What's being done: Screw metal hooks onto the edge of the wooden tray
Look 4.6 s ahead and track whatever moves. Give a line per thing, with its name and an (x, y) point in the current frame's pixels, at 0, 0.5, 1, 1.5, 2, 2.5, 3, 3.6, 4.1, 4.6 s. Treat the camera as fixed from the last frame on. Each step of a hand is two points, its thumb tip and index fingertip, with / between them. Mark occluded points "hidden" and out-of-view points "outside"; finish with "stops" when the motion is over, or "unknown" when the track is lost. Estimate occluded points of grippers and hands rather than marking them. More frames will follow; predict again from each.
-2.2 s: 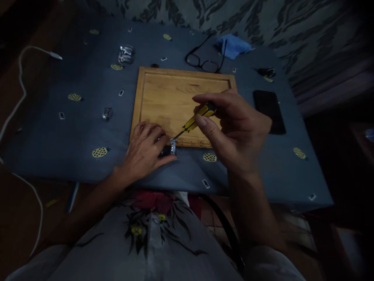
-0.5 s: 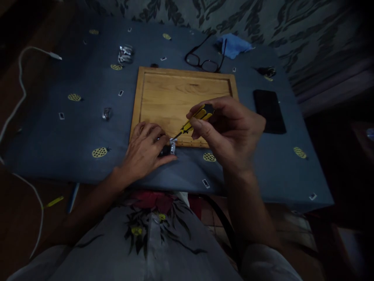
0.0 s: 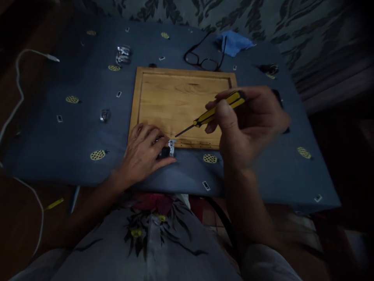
yellow and black screwdriver: (209, 116) (206, 123) (200, 122) (213, 116) (221, 110) (215, 111) (216, 110) stops
left hand: (177, 159)/(169, 142) (177, 158)/(171, 141) (177, 158)/(169, 141) (177, 160)/(168, 141) (145, 132)/(154, 132) (125, 137)/(132, 132) (128, 144)/(130, 134) (144, 153)/(142, 137) stops
right hand: (217, 101)/(219, 102) (214, 111)/(213, 110) (201, 116)/(205, 112) (226, 103)/(228, 105) (246, 89)/(239, 98) (238, 90)/(230, 98) (238, 91)/(231, 97) (238, 93)/(231, 95) (239, 89)/(231, 92) (231, 90)/(225, 92)

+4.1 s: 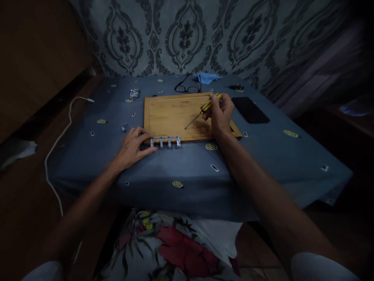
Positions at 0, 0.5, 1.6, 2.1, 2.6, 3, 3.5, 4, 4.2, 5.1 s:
yellow and black screwdriver: (205, 108) (205, 108) (184, 102) (165, 111) (161, 114) (158, 113) (159, 114) (161, 105) (181, 85) (173, 110)
right hand: (214, 93)/(212, 99) (209, 94)/(207, 98) (183, 97)/(183, 100) (162, 112)/(162, 112) (155, 119)/(156, 116) (150, 120)/(151, 119) (148, 121)/(155, 123) (153, 106)/(156, 109) (172, 86)/(173, 93) (165, 113)/(166, 113)

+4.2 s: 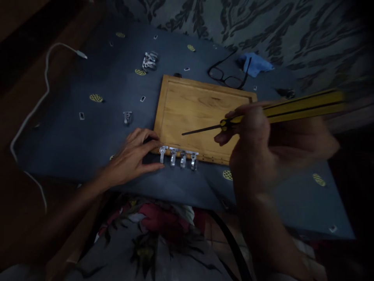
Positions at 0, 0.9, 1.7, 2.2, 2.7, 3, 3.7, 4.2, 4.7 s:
yellow and black screwdriver: (263, 116) (211, 138) (189, 136) (185, 132) (242, 133) (250, 134) (260, 142) (253, 142) (241, 139)
left hand: (164, 164)/(162, 148) (165, 164)/(163, 146) (163, 163)/(163, 146) (165, 164)/(163, 146) (164, 165)/(164, 144) (172, 164)/(168, 143) (197, 172)/(195, 153) (197, 173)/(193, 155) (177, 123)/(179, 120)
right hand: (241, 109)/(230, 116) (198, 138)/(198, 137) (171, 142)/(177, 141) (166, 138)/(176, 139) (232, 124)/(231, 129) (249, 125)/(243, 134) (258, 134)/(248, 140) (249, 135)/(243, 140) (243, 128)/(232, 134)

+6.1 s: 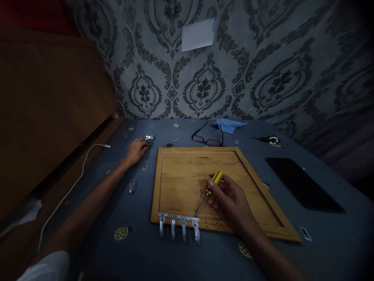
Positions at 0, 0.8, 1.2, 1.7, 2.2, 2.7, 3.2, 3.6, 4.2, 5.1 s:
right hand: (206, 179)/(209, 181) (206, 179)/(209, 178) (206, 179)/(213, 170) stops

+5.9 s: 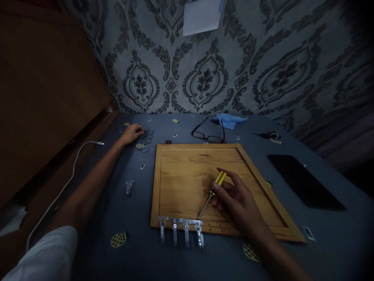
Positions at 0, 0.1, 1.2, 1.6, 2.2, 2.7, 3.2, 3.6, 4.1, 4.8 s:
right hand: (210, 180)/(214, 171) (210, 180)/(214, 171) (210, 182)/(214, 171) (212, 184)/(216, 171) stops

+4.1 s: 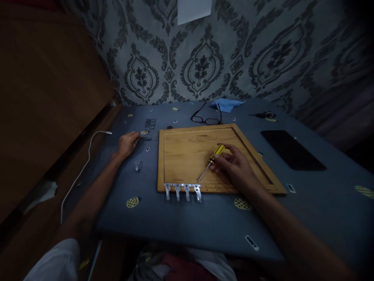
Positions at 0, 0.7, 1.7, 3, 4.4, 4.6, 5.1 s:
yellow and black screwdriver: (212, 161) (211, 162) (214, 158) (208, 150) stops
metal hook: (146, 139) (147, 140) (153, 137) (216, 181) (215, 190) stops
left hand: (142, 140)/(141, 136) (145, 142)/(144, 136) (147, 138)/(146, 137) (202, 167)/(195, 163) (212, 205)/(219, 178) (215, 205)/(219, 179) (207, 201)/(214, 178)
right hand: (210, 153)/(216, 146) (209, 154)/(216, 147) (212, 153)/(223, 147) (212, 185)/(213, 188) (209, 198)/(210, 207) (211, 198)/(210, 209) (219, 207)/(212, 208)

